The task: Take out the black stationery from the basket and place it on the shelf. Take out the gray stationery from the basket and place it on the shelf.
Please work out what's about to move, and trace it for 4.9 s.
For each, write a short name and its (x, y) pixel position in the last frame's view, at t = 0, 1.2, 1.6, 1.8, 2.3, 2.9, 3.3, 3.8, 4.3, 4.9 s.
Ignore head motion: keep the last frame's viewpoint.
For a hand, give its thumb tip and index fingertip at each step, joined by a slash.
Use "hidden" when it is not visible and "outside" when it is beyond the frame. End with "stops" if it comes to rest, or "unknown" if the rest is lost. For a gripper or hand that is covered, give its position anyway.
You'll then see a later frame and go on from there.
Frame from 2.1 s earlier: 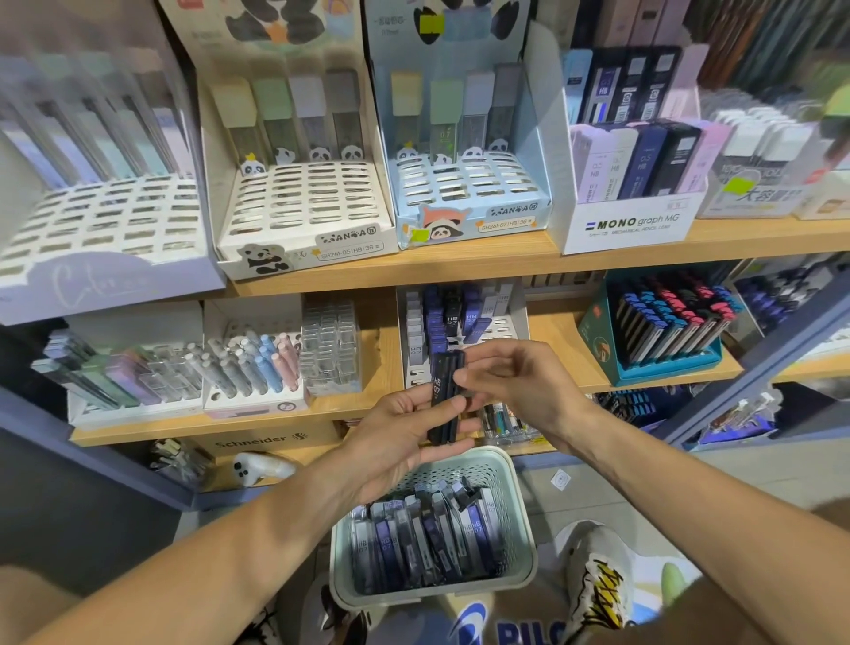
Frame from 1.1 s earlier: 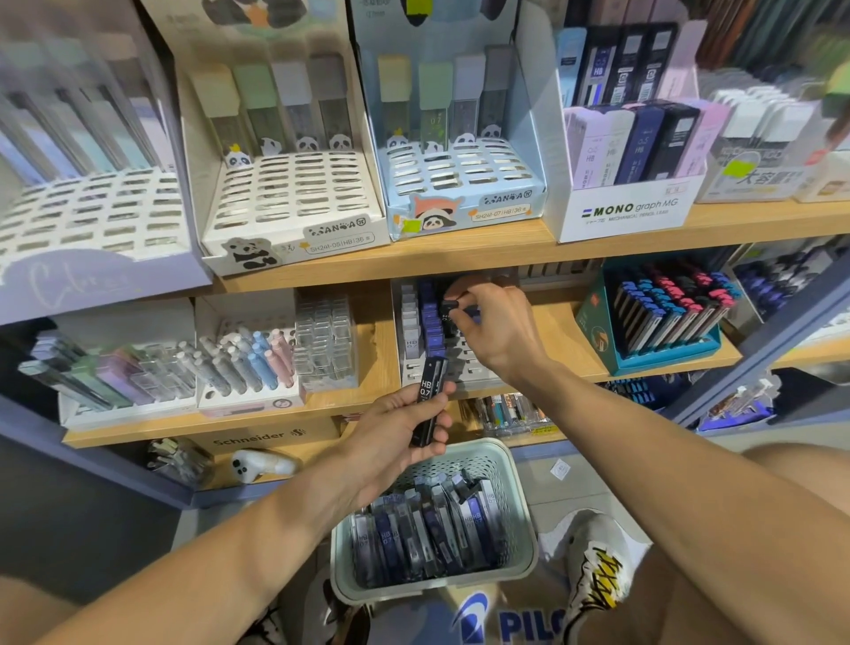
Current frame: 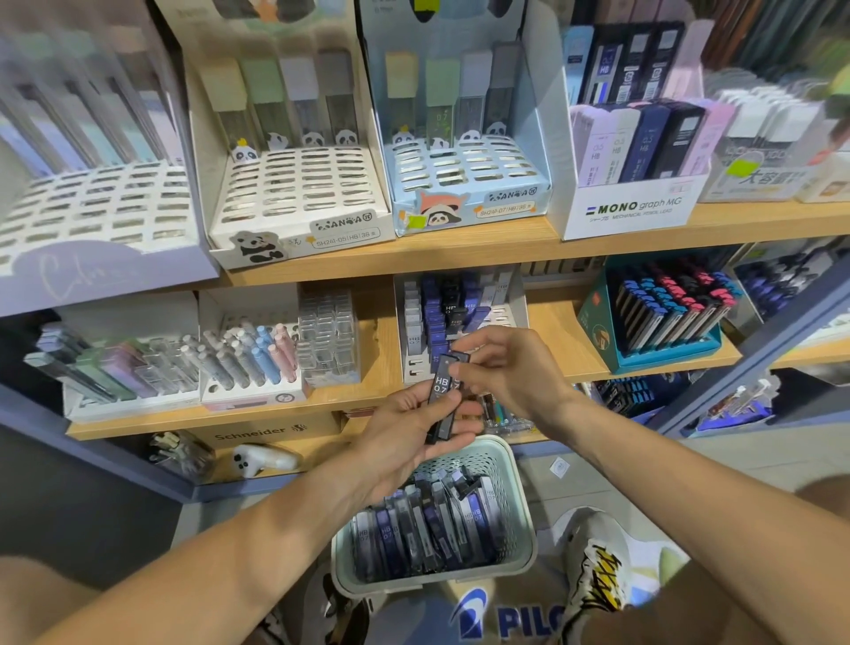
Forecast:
black pencil lead case: (441, 395) (454, 323) (453, 320) (453, 320) (453, 320) hidden hidden hidden hidden hidden
black pencil lead case: (452, 398) (431, 403) (448, 394) (452, 393) (469, 332) (456, 335) stops
left hand: (457, 395)/(470, 389) (434, 406)/(451, 394) (450, 406)/(448, 388) (455, 405)/(459, 389) (445, 411)/(434, 382) (443, 415)/(431, 379) (426, 442)/(429, 422) (375, 532)/(371, 501) (399, 530)/(392, 501) (408, 535)/(406, 510)
right hand: (450, 371)/(456, 350) (471, 316)/(454, 313) (464, 329)/(464, 321) (461, 376)/(465, 361) (490, 324)/(483, 316) (471, 333)/(461, 323) (464, 403)/(462, 394) (419, 539)/(434, 525) (422, 542)/(433, 529) (405, 543)/(425, 520)

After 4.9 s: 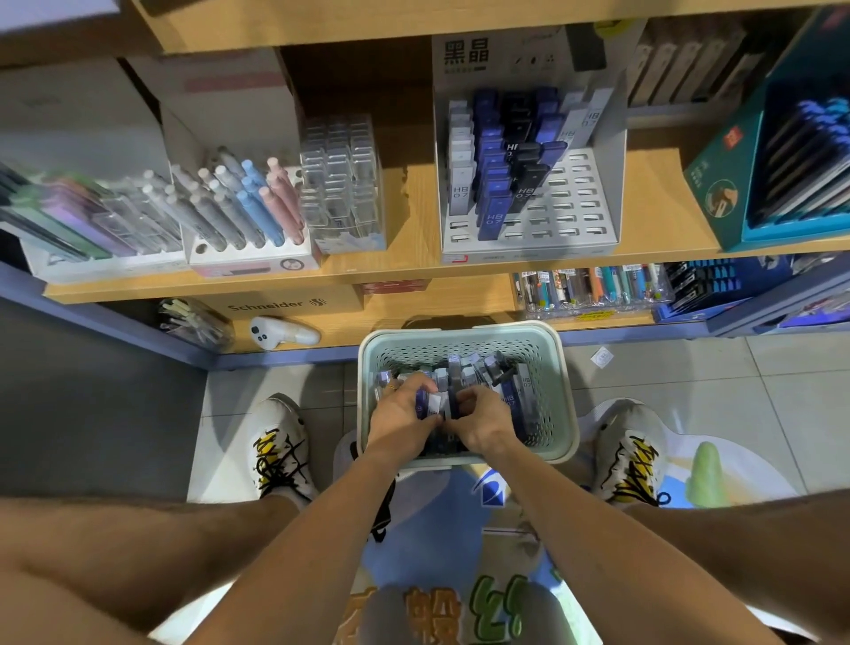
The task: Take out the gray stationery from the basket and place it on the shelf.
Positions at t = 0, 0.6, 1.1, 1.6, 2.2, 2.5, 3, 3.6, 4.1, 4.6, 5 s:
blue-purple pencil lead case: hidden hidden (472, 402) (486, 367) (542, 247) (616, 151) (583, 150) (571, 156) (580, 149) (582, 175) (583, 181)
gray pencil lead case: hidden hidden hidden (446, 366) (460, 308) (466, 302) (473, 307) (478, 305) (487, 306) stops
left hand: (437, 419)/(436, 394) (443, 419)/(434, 409) (423, 387)/(414, 391) (459, 327)/(468, 325) (457, 272)/(458, 274) (467, 266)/(473, 268) (474, 273)/(476, 271) (484, 278)/(486, 276) (493, 278)/(493, 277) stops
right hand: (433, 425)/(455, 404) (443, 427)/(458, 405) (467, 411)/(480, 382) (476, 364)/(490, 311) (554, 246)/(573, 202) (638, 158)/(662, 116) (595, 154)/(593, 128) (583, 164)/(578, 140) (590, 148)/(597, 120) (602, 167)/(604, 124) (596, 162)/(610, 168)

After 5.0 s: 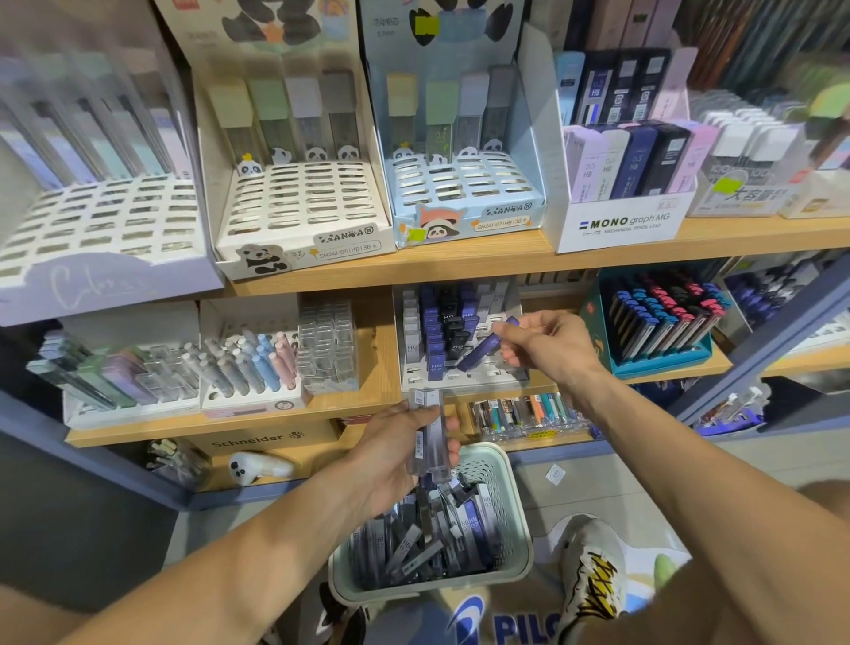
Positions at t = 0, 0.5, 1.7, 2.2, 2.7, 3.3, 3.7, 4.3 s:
blue-purple pencil lead case: (487, 344) (492, 334) (471, 335) stops
gray pencil lead case: (436, 434) (434, 435) (439, 430) (444, 435) (456, 407) (495, 342) (423, 342) (411, 349)
gray pencil lead case: hidden hidden hidden hidden hidden (436, 453) (425, 439) (409, 428)
gray pencil lead case: hidden hidden hidden hidden hidden (422, 446) (407, 440) (395, 434)
left hand: (438, 414)/(441, 411) (438, 414)/(438, 412) (445, 410)/(442, 406) (441, 407)/(455, 416) (444, 408)/(455, 391) (434, 415)/(445, 402) (423, 414)/(434, 416) (408, 402)/(414, 401)
right hand: (496, 331)/(509, 332) (496, 324)/(511, 328) (459, 380)/(465, 379) (443, 427)/(451, 388) (472, 383)/(453, 377) (514, 342)/(518, 321) (435, 327)/(435, 312) (417, 345)/(412, 337)

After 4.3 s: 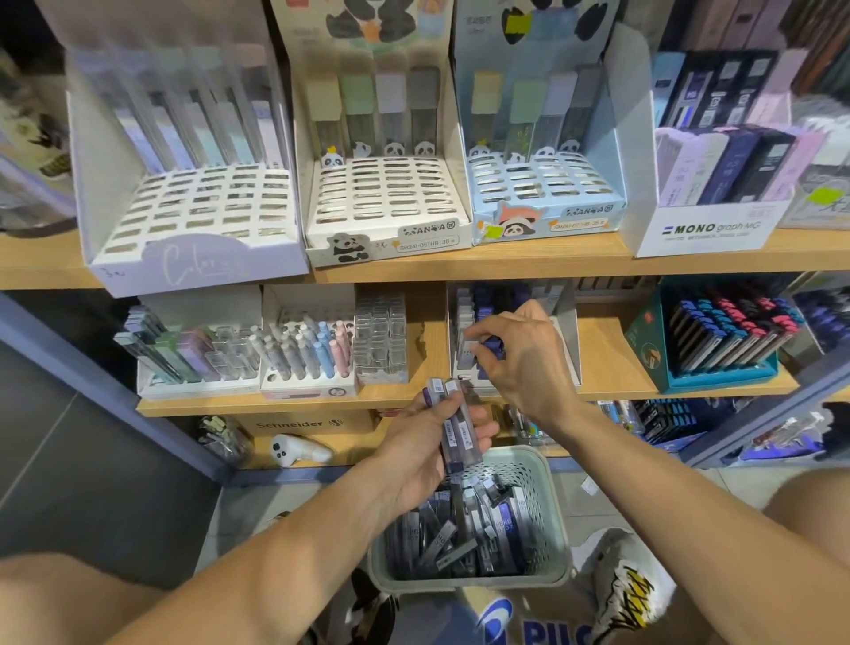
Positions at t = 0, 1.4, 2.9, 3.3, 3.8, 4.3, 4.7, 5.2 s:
gray pencil lead case: (462, 423) (478, 370) (468, 361) stops
gray pencil lead case: (448, 428) (441, 438) (442, 417) (465, 420) (535, 418) (598, 301) (564, 305) (558, 306)
blue-purple pencil lead case: hidden (428, 430) (434, 416) (457, 438) (504, 450) (505, 442) (523, 430) (518, 413)
left hand: (463, 398)/(467, 398) (456, 406)/(467, 403) (460, 389)/(469, 383) (496, 409)/(491, 417) (535, 422)/(555, 426) (518, 416)/(559, 421) (537, 415)/(546, 400) (529, 404)/(528, 386)
right hand: (473, 342)/(469, 334) (484, 350)/(486, 333) (476, 349)/(476, 351) (462, 378)/(492, 380) (558, 388)/(550, 373) (614, 297)/(616, 293) (574, 301)/(571, 302) (571, 299)/(570, 297)

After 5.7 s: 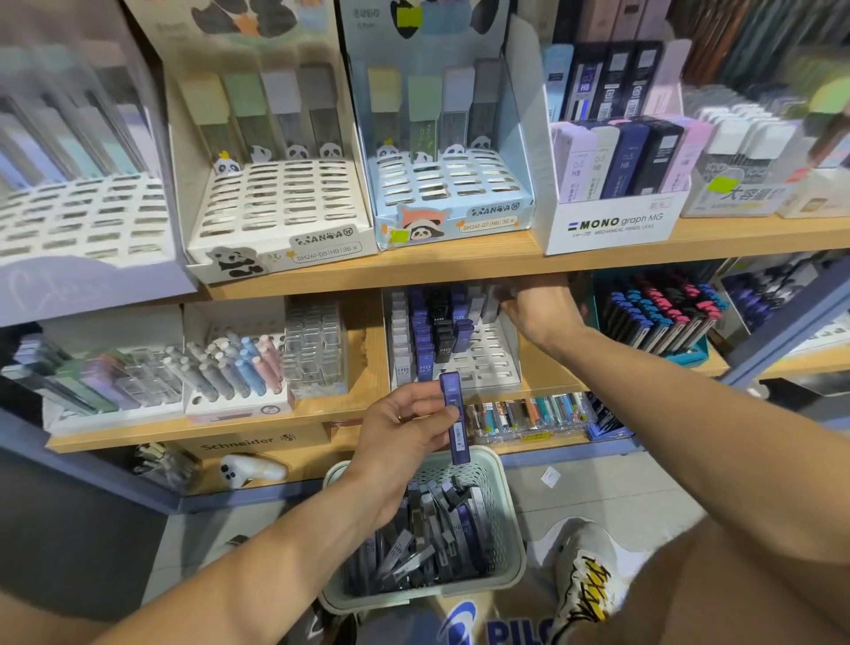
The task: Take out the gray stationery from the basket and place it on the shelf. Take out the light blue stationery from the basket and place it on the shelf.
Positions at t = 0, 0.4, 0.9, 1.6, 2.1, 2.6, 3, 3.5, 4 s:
blue-purple pencil lead case: (456, 418) (453, 411) (460, 398) (489, 334) (472, 343) (464, 346) stops
left hand: (458, 415)/(452, 389) (453, 405)/(446, 386) (439, 403)/(449, 405) (441, 418)/(446, 411) (433, 412)/(439, 392) (420, 418)/(429, 401) (360, 516)/(363, 498) (347, 515)/(354, 507) (336, 518)/(361, 518)
right hand: (510, 298)/(506, 304) (517, 310)/(510, 321) (478, 401)/(473, 385) (504, 331)/(509, 317) (484, 343)/(482, 328) (484, 362)/(491, 346) (447, 526)/(448, 516) (358, 552)/(369, 546) (349, 554)/(372, 540)

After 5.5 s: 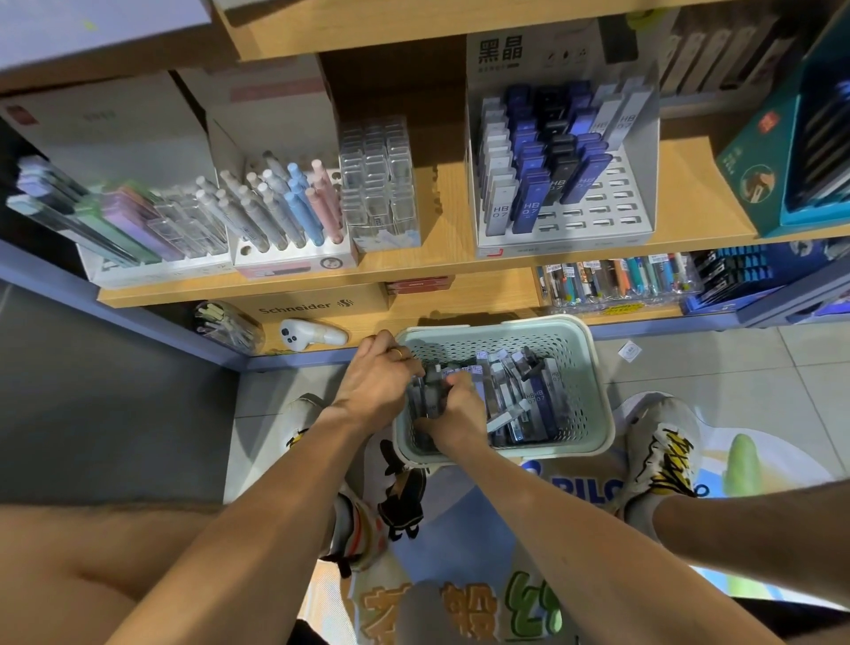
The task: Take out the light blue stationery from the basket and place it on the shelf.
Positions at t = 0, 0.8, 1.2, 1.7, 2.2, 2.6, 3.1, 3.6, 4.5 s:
gray pencil lead case: hidden hidden hidden (464, 376) (623, 240) (658, 119) (612, 131) stops
gray pencil lead case: hidden hidden hidden (453, 378) (542, 280) (560, 259) (575, 243) (585, 235) (651, 123)
left hand: (396, 374)/(420, 363) (416, 376)/(412, 387) (420, 383)/(422, 386) (426, 378)/(444, 354) (549, 326)/(542, 313) (563, 305)/(549, 291) (575, 288)/(564, 272) (588, 283)/(574, 263) (572, 302)/(572, 277)
right hand: (417, 422)/(445, 389) (423, 420)/(441, 395) (425, 417)/(437, 401) (450, 399)/(448, 380) (637, 229)/(643, 201) (680, 104)/(691, 105) (636, 115)/(636, 128) (625, 134)/(638, 136) (675, 108)/(684, 112)

